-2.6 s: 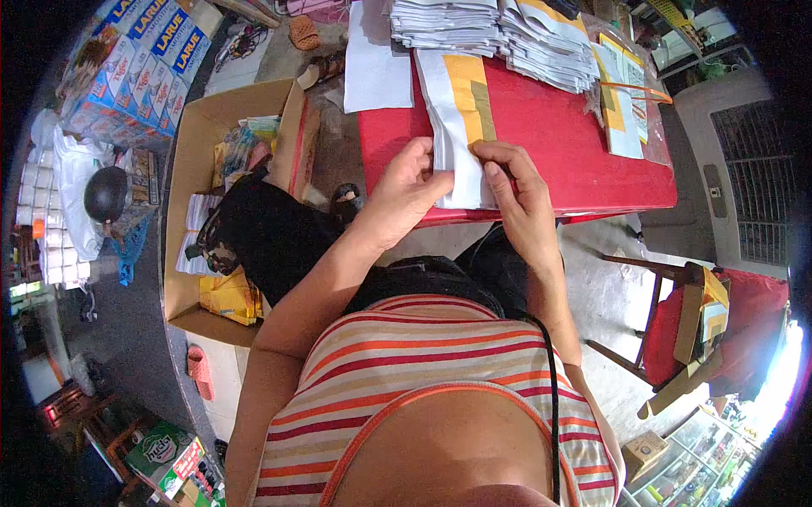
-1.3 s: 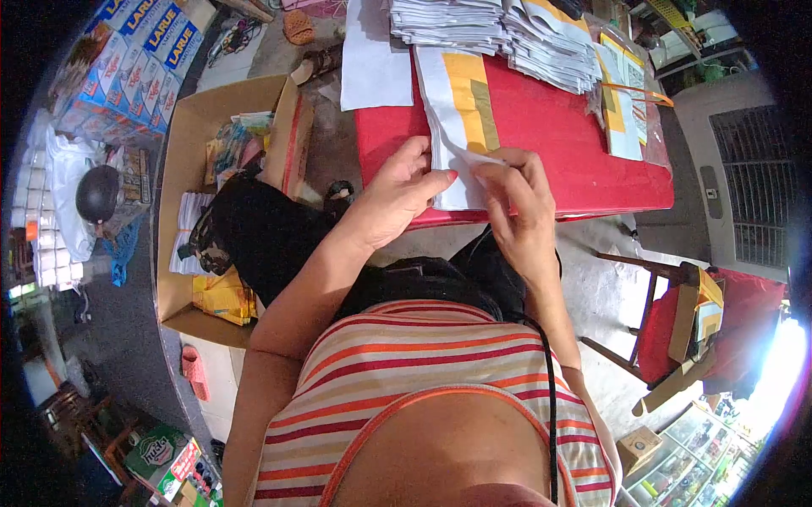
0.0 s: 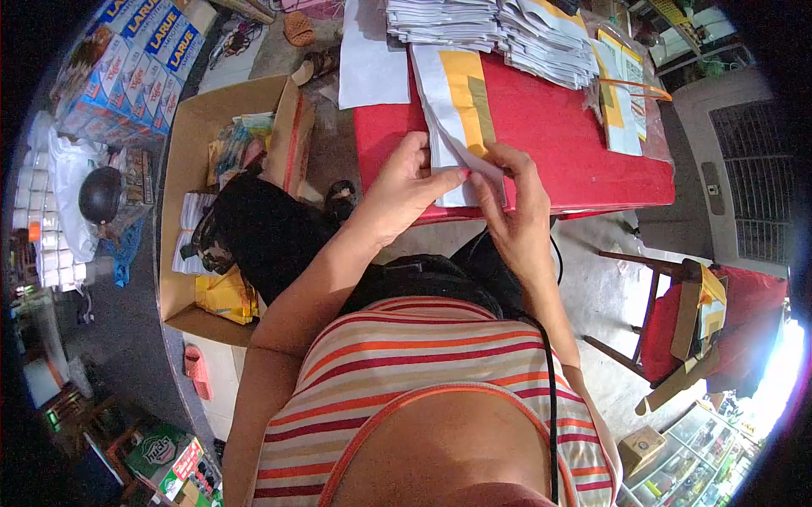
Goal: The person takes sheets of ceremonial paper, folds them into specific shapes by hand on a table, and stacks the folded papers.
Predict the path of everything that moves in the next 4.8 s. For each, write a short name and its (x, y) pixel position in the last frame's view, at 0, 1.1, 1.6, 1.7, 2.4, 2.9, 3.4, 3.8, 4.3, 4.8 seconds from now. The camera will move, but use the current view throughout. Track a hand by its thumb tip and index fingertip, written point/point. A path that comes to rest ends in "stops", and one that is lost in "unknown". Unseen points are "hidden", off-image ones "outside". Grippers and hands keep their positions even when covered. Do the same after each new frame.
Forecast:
left hand: (458, 169)/(453, 141) (431, 157)/(451, 141) (448, 169)/(452, 144) (449, 172)/(452, 144) (460, 166)/(453, 142) (437, 165)/(452, 143) (446, 168)/(450, 145) (452, 161)/(456, 146) (430, 157)/(452, 139) (442, 174)/(453, 145)
right hand: (472, 183)/(490, 146) (471, 177)/(480, 159) (478, 170)/(484, 157) (478, 170)/(483, 157) (469, 195)/(484, 153) (456, 196)/(469, 167) (471, 182)/(477, 165) (468, 183)/(491, 147) (462, 184)/(471, 166) (473, 176)/(479, 162)

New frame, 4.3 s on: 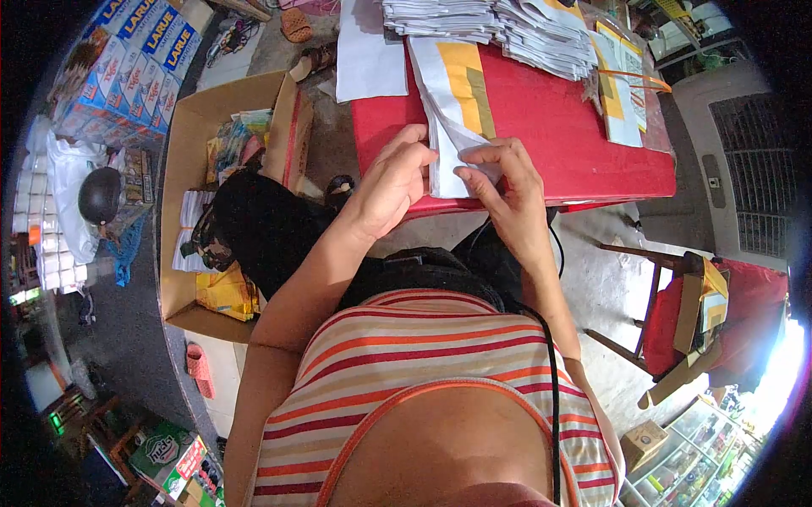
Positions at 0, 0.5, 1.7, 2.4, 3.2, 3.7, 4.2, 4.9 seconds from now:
white and gold joss paper sheets: (461, 106) (460, 106) (509, 138) (498, 139) (481, 141) (492, 145) (504, 140) (494, 133)
stack of white and gold joss paper: (444, 139) (444, 141) (437, 134) (428, 125) (421, 109) (406, 105) stops
left hand: (429, 148)/(450, 130) (442, 165)/(452, 136) (429, 151)/(411, 129) (425, 165)/(401, 116) (413, 186)/(425, 137) (472, 254)/(489, 200) (448, 167)/(457, 136) (509, 224)/(516, 173)
right hand: (462, 175)/(470, 157) (472, 167)/(478, 153) (528, 207)/(522, 172) (512, 205)/(506, 167) (541, 213)/(520, 182) (562, 209)/(539, 180) (554, 174)/(561, 176) (549, 156)/(554, 158)

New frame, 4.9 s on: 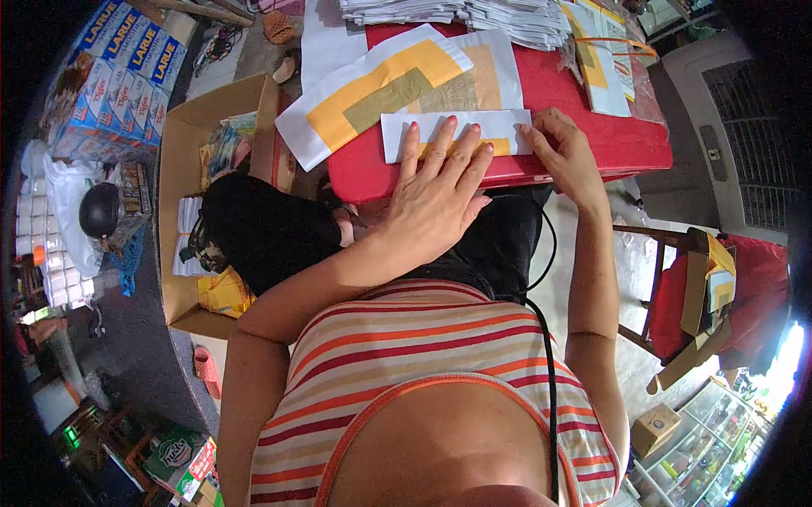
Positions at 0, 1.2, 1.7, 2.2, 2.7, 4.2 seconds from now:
white and gold joss paper sheets: (462, 112) (464, 108) (467, 100) (504, 117) (517, 130) (500, 138)
left hand: (485, 204)/(486, 150) (467, 208)/(462, 150) (484, 186)/(477, 136) (511, 172)/(495, 146) (518, 156)/(517, 101) (489, 97)/(494, 79)
right hand: (524, 129)/(531, 133) (512, 143)/(550, 108) (489, 62)/(508, 47) (549, 122)/(553, 111) (561, 154)/(571, 133) (554, 175)/(535, 147)

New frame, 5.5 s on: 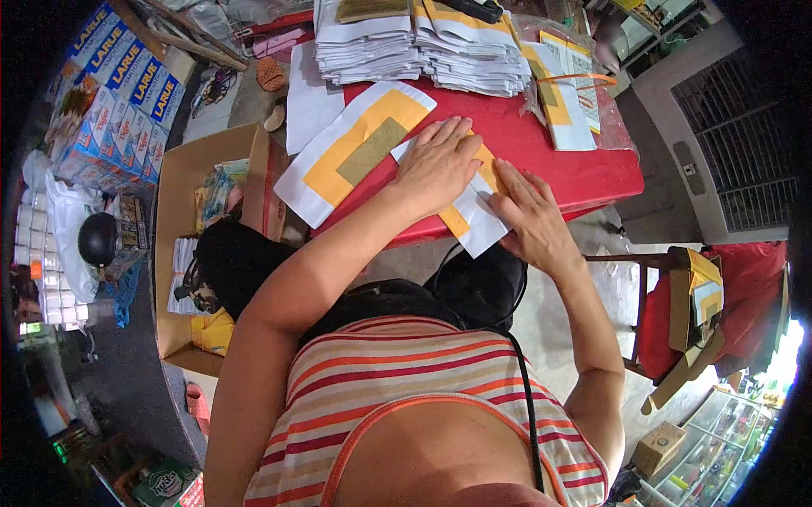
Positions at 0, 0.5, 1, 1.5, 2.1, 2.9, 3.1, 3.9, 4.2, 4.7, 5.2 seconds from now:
white and gold joss paper sheets: (463, 190) (466, 189) (466, 188) (460, 127) (404, 62) outside (470, 4) (444, 10) stops
stack of white and gold joss paper: (355, 150) (355, 150) (355, 150) (355, 150) (355, 150) (355, 150) (355, 150) (355, 150) (355, 150) (357, 165) (367, 169)
black device with white label: (471, 6) (471, 6) (471, 6) (471, 6) (471, 6) outside outside outside outside outside outside
left hand: (477, 163)/(477, 135) (475, 160)/(463, 120) (469, 162)/(472, 138) (426, 160)/(436, 157) (349, 63)/(381, 60) outside outside (274, 123)/(294, 113) (278, 171)/(278, 162) (318, 196)/(318, 172) (360, 220)/(353, 192)
right hand: (500, 236)/(490, 196) (508, 232)/(501, 199) (515, 219)/(502, 188) (505, 209)/(485, 175) (530, 4)/outside (528, 10)/(548, 10) outside (446, 24)/outside (413, 44)/outside (425, 155)/(428, 130) (382, 183)/(380, 159)

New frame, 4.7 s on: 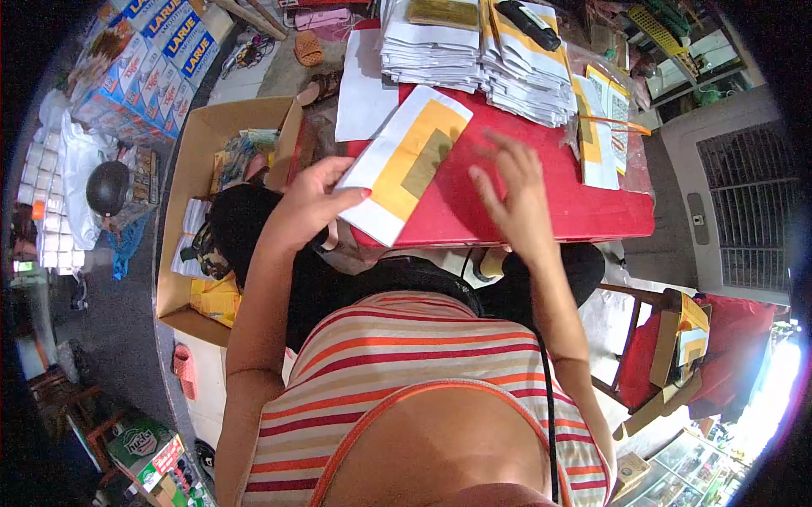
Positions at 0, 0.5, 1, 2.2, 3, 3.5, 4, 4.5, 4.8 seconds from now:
stack of white and gold joss paper: (403, 165) (412, 171) (415, 155) (422, 152) (426, 160) stops
left hand: (366, 190)/(366, 165) (404, 221)/(400, 192) (337, 122)/(320, 104) (365, 130)/(354, 109) (411, 183)/(428, 176) (422, 187)/(433, 176) (434, 194)/(434, 169) (420, 179)/(432, 172) (415, 181)/(428, 173)
right hand: (475, 172)/(482, 149) (432, 191)/(431, 166) (403, 244)/(400, 185) (438, 225)/(429, 190) (417, 217)/(440, 190) (442, 195)/(449, 187) (426, 216)/(446, 186) (444, 195)/(450, 189) (448, 192)/(451, 190)

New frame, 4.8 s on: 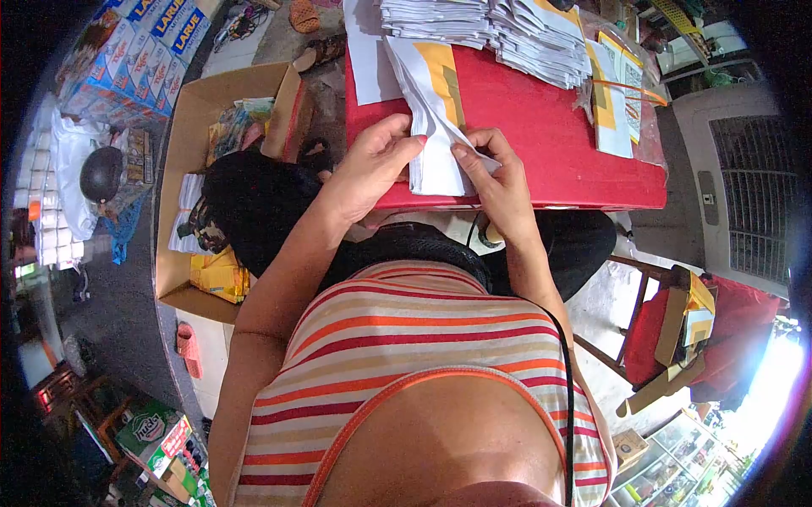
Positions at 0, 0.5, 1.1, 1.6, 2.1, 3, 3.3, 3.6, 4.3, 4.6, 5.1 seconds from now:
left hand: (420, 137)/(434, 130) (439, 154)/(437, 123) (445, 153)/(437, 120) (443, 146)/(438, 122) (444, 148)/(441, 128) (455, 154)/(410, 84) (444, 147)/(413, 87) (438, 145)/(430, 114) (436, 145)/(448, 122) (426, 139)/(442, 116) (435, 146)/(445, 108)
right hand: (456, 151)/(459, 149) (480, 154)/(485, 131) (466, 174)/(474, 155) (471, 162)/(482, 149) (449, 177)/(483, 132) (459, 184)/(478, 142) (503, 166)/(498, 148) (489, 166)/(498, 154) (469, 187)/(463, 160) (465, 180)/(471, 168) (474, 174)/(489, 174)

